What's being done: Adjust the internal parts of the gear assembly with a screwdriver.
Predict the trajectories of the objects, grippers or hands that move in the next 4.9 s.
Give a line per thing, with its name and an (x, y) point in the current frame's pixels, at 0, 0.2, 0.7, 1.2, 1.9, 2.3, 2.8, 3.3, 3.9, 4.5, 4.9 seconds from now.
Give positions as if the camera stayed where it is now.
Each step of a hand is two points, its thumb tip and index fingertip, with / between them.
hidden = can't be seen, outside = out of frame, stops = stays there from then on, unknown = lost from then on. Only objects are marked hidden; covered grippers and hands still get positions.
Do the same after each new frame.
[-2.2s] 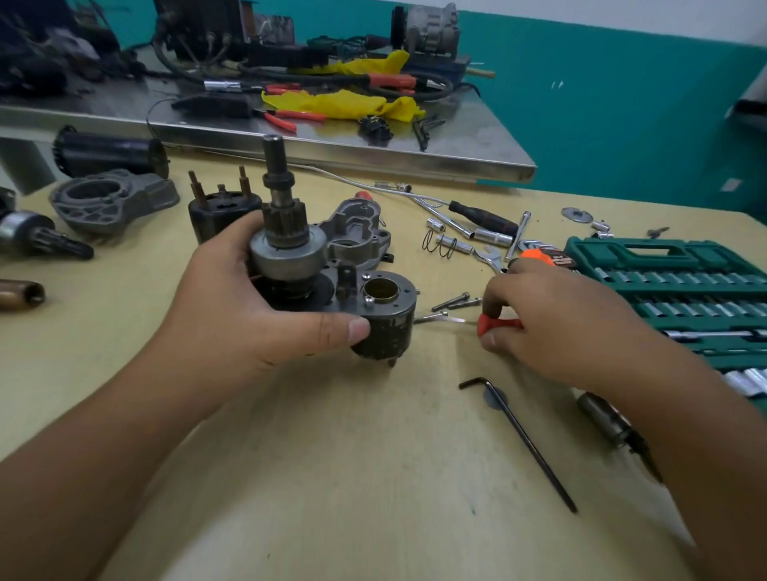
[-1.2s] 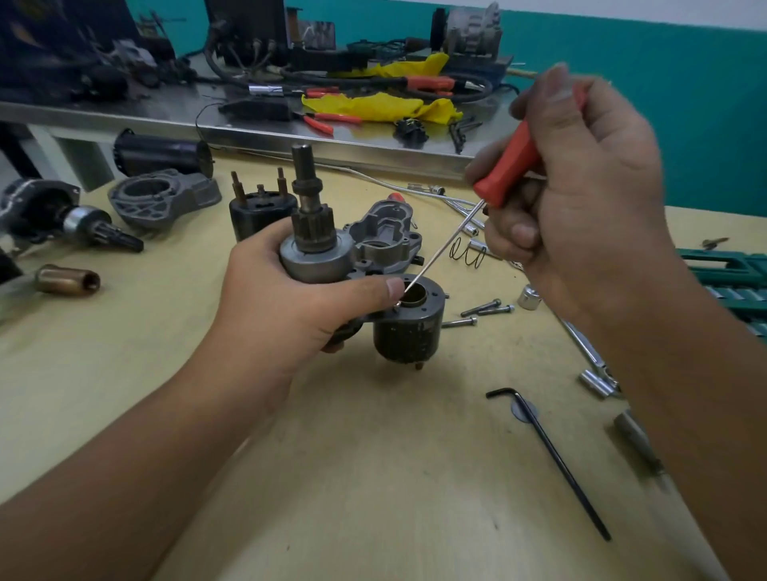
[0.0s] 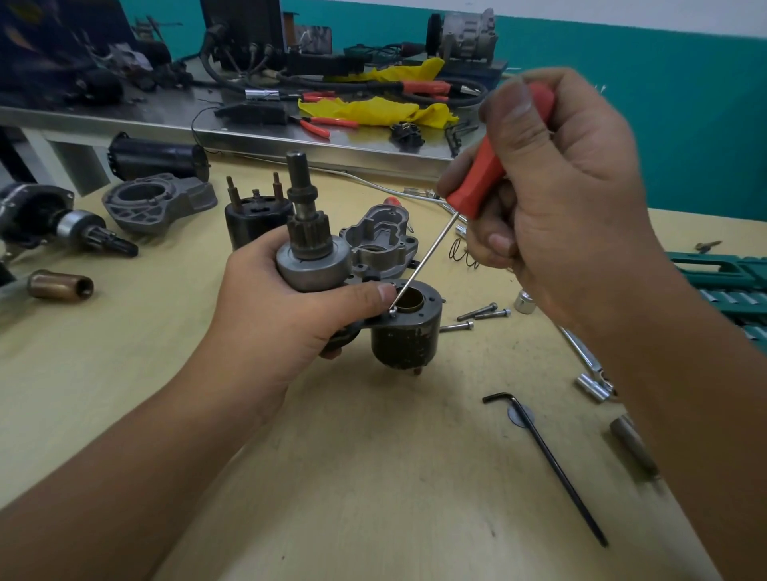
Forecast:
starter gear assembly with solenoid: (345, 291) (347, 291) (357, 288) stops
red-handled screwdriver: (472, 192) (457, 188) (417, 177) (437, 182) (440, 172) (446, 177) (434, 176) (452, 189) (464, 184) (440, 187) (441, 187)
left hand: (395, 288)/(359, 249) (400, 292)/(360, 255) (404, 292)/(368, 255) (397, 291)/(361, 249) (403, 301)/(366, 250) (415, 309)/(367, 246) stops
right hand: (496, 83)/(485, 109) (469, 72)/(453, 78) (397, 75)/(394, 0) (393, 80)/(464, 18) (458, 49)/(437, 22) (444, 45)/(428, 18) (460, 53)/(422, 9) (424, 62)/(410, 13) (456, 72)/(448, 29) (463, 62)/(425, 4) (443, 68)/(420, 27)

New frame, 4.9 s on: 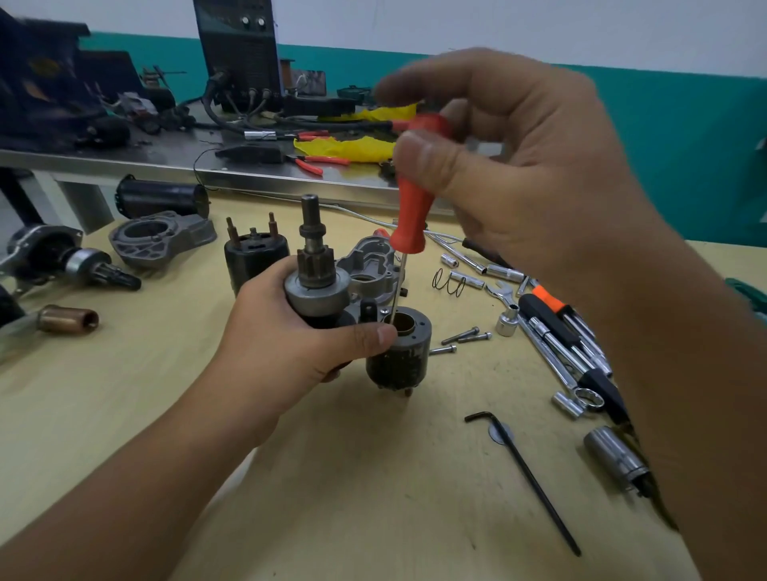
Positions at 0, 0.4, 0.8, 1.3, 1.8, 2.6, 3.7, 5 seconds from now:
starter gear assembly with solenoid: (345, 314) (344, 314) (344, 314) (343, 314) (340, 314) (344, 316) (343, 318) (330, 323)
red-handled screwdriver: (410, 230) (420, 233) (415, 232) (401, 230) (399, 230) (398, 235) (413, 198) (480, 365)
left hand: (393, 338)/(351, 284) (391, 340)/(351, 283) (393, 338)/(350, 284) (392, 339)/(350, 281) (396, 339)/(349, 283) (393, 350)/(352, 284) (397, 345)/(352, 287) (361, 331)/(338, 287)
right hand: (405, 139)/(386, 106) (388, 153)/(385, 111) (382, 151)/(379, 113) (416, 136)/(371, 105) (390, 163)/(373, 117) (358, 173)/(393, 111) (424, 129)/(428, 92) (455, 305)/(453, 269)

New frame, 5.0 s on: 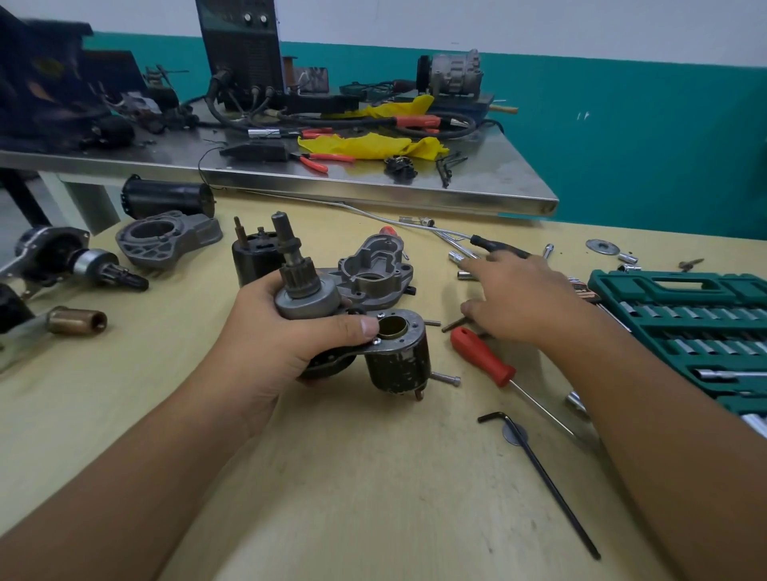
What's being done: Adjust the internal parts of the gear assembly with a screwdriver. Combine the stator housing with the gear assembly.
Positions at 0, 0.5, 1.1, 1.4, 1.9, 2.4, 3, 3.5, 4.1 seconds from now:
starter gear assembly with solenoid: (342, 323) (332, 318) (308, 310) (273, 297) (320, 334) (351, 351) (349, 367) (366, 361) (361, 342)
coil spring: hidden hidden hidden hidden hidden (609, 385) (519, 348) hidden hidden
brownish forked shift lever: hidden hidden (702, 500) (702, 500) (720, 499) (532, 296) (477, 301) (463, 321) hidden
left hand: (374, 332)/(348, 287) (371, 327)/(338, 286) (340, 316)/(307, 276) (312, 306)/(277, 266) (348, 339)/(324, 298) (380, 350)/(362, 307) (315, 311)/(319, 274) (325, 334)/(335, 321) (254, 248)/(257, 264)
right hand: (464, 303)/(462, 267) (489, 241)/(501, 217) (579, 350)/(561, 329) (610, 410)/(631, 376) (663, 505)/(697, 486) (545, 323)/(529, 317) (473, 286)/(477, 302) (452, 342)/(459, 330) (364, 367)/(400, 323)

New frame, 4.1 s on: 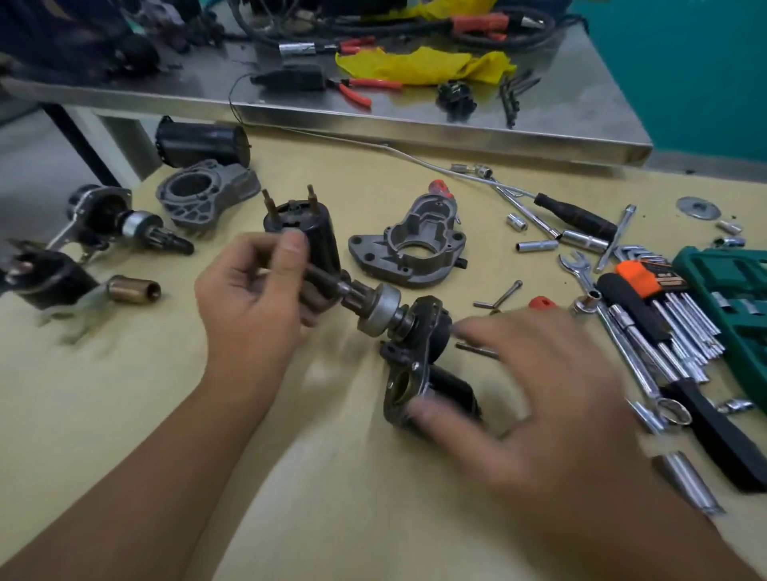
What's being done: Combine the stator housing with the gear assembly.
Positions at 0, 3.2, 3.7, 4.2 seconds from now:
starter gear assembly with solenoid: (410, 341) hidden hidden (498, 312)
black cylindrical stator housing: (304, 246) hidden hidden (390, 253)

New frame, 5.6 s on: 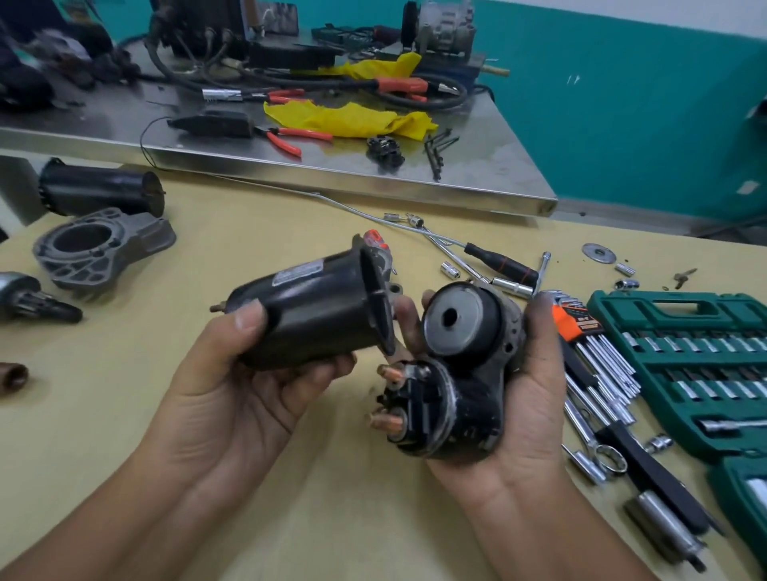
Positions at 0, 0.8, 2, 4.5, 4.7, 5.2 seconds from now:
starter gear assembly with solenoid: (461, 365) (467, 365) (480, 360) (366, 337) (338, 339) (364, 339)
black cylindrical stator housing: (312, 311) (327, 341) (356, 347) (313, 413) (309, 410) (318, 409)
left hand: (284, 324)/(321, 285) (277, 318)/(334, 304) (349, 435)/(336, 295) (292, 318)/(270, 377) (293, 322)/(252, 367) (288, 316)/(245, 351)
right hand: (543, 288)/(453, 291) (500, 316)/(474, 273) (456, 355)/(461, 284) (310, 451)/(296, 292) (309, 425)/(285, 298) (329, 278)/(341, 316)

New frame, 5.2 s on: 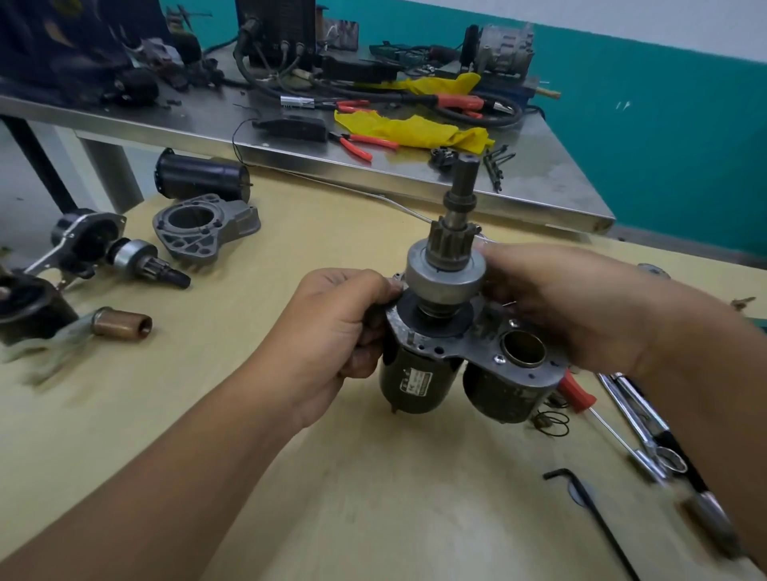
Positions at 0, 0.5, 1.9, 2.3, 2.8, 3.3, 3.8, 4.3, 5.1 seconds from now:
starter gear assembly with solenoid: (461, 317) (429, 314) (417, 319) (408, 320) (378, 327) (377, 326) (377, 325) (424, 290) (452, 280)
black cylindrical stator housing: (417, 374) (403, 377) (440, 377) (430, 376) (418, 370) (431, 368) (430, 365) (443, 348) (449, 349)
left hand: (388, 294)/(367, 315) (376, 294)/(384, 309) (444, 303)/(401, 305) (383, 305)/(386, 301) (367, 319)/(401, 311) (368, 313)/(390, 300) (360, 320)/(366, 310) (410, 284)/(414, 263) (496, 362)/(424, 293)
right hand: (444, 260)/(432, 299) (431, 293)/(423, 315) (438, 321)/(435, 351) (433, 320)/(444, 353) (419, 321)/(427, 370) (432, 302)/(460, 331) (425, 416)/(383, 290) (405, 355)/(426, 264) (465, 382)/(460, 277)

